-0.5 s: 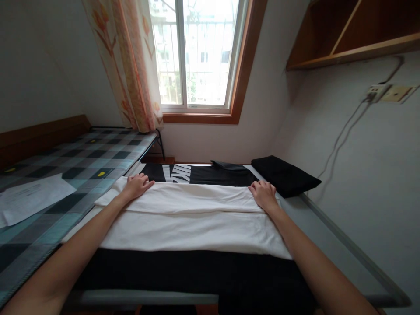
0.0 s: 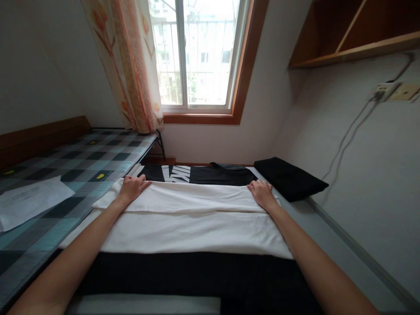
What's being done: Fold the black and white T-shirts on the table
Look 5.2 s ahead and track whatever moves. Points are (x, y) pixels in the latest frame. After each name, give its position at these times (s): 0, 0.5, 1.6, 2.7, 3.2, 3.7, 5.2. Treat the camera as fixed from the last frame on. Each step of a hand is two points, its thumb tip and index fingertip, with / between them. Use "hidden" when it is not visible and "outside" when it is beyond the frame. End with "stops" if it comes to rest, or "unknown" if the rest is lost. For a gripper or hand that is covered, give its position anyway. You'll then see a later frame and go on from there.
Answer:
white T-shirt: (194, 216) (193, 203) (195, 203) (187, 202) (187, 203) (199, 202) (211, 202)
black Nike T-shirt: (197, 267) (196, 244) stops
left hand: (151, 182)/(145, 184) (150, 176)/(146, 176) (148, 181)/(140, 176) (116, 186)/(111, 194) unknown
right hand: (248, 185)/(250, 188) (239, 175)/(241, 177) (248, 187)/(250, 180) (236, 191)/(235, 183) stops

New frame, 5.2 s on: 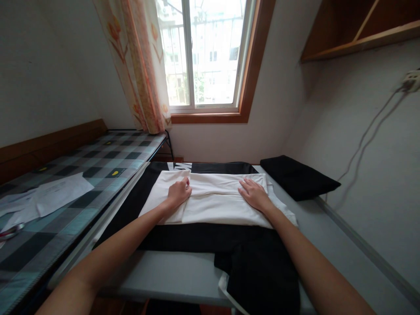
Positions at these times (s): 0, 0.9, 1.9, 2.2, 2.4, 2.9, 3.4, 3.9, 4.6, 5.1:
left hand: (188, 188)/(188, 185) (192, 189)/(195, 188) (187, 182)/(183, 175) (195, 190)/(191, 184) (191, 191)/(193, 185) (197, 189)/(196, 192) (194, 178)/(194, 175) (197, 186)/(195, 177) (200, 191)/(201, 183) (200, 191)/(201, 183)

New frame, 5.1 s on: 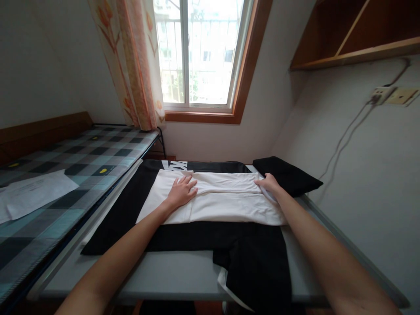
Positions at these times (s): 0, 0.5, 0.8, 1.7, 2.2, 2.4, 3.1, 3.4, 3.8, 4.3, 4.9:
white T-shirt: (211, 196) (211, 196) (211, 196) (195, 197) (194, 195) (193, 194) (190, 193) (190, 197) stops
right hand: (255, 181)/(259, 176) (254, 185)/(257, 183) (254, 191)/(256, 187) (220, 174)/(219, 173) (211, 169)/(213, 171) (211, 166)/(211, 167) (203, 170)/(204, 171) (204, 171)/(204, 169) (188, 181)/(192, 182) (150, 226)/(155, 217) (130, 219)/(135, 222)

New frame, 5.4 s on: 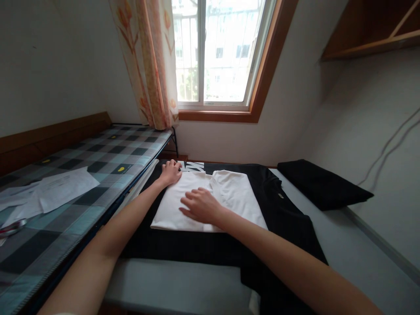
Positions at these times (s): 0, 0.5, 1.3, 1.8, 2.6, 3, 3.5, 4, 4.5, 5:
white T-shirt: (211, 200) (209, 198) (209, 199) (209, 201) (247, 203) (248, 199) (222, 202) stops
left hand: (183, 172)/(182, 170) (221, 237)/(224, 223) (221, 221)/(217, 221) (226, 207)/(225, 188) (220, 200)/(222, 188) (215, 175)/(222, 176) (210, 188)/(203, 172) (204, 186)/(203, 175) (213, 192)/(213, 181) (210, 187)/(209, 178)
right hand: (181, 208)/(186, 204) (224, 171)/(226, 175) (229, 170)/(230, 167) (239, 185)/(242, 186) (279, 194)/(282, 188) (267, 172)/(266, 170) (227, 191)/(224, 187) (222, 205)/(218, 192) (219, 210)/(216, 193) (241, 205)/(247, 211)

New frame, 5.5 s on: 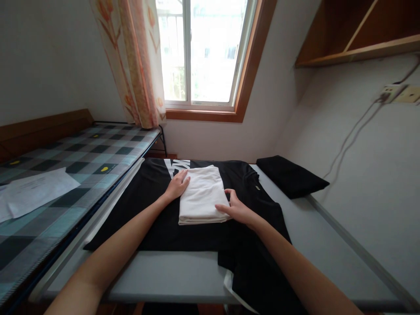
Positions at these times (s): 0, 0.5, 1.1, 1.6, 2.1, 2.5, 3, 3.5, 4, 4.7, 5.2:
white T-shirt: (203, 194) (235, 185) (235, 185) (235, 183) (223, 188) stops
left hand: (189, 177)/(188, 170) (187, 174)/(188, 171) (205, 180)/(203, 183) (213, 182)/(209, 176) unknown
right hand: (215, 206)/(221, 194) (257, 177)/(268, 173) (250, 186)/(259, 175) (253, 181)/(251, 172) (248, 180)/(249, 183) (247, 183)/(248, 187) (247, 184)/(248, 187) (248, 182)/(247, 187) (246, 175)/(245, 180) (247, 179)/(248, 185) (247, 181)/(248, 186)

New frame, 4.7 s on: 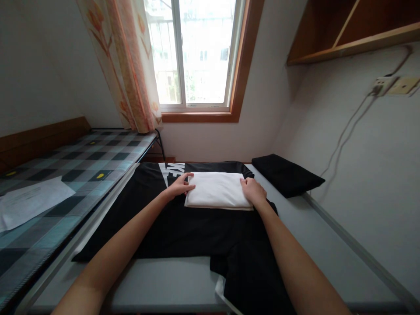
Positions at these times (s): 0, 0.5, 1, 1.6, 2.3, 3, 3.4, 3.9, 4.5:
left hand: (197, 186)/(194, 176) (196, 184)/(195, 178) (190, 177)/(189, 172) (197, 183)/(195, 173) (188, 182)/(192, 179) (191, 184)/(195, 180) (190, 185)/(196, 180) (190, 181)/(194, 179) (192, 183)/(194, 178)

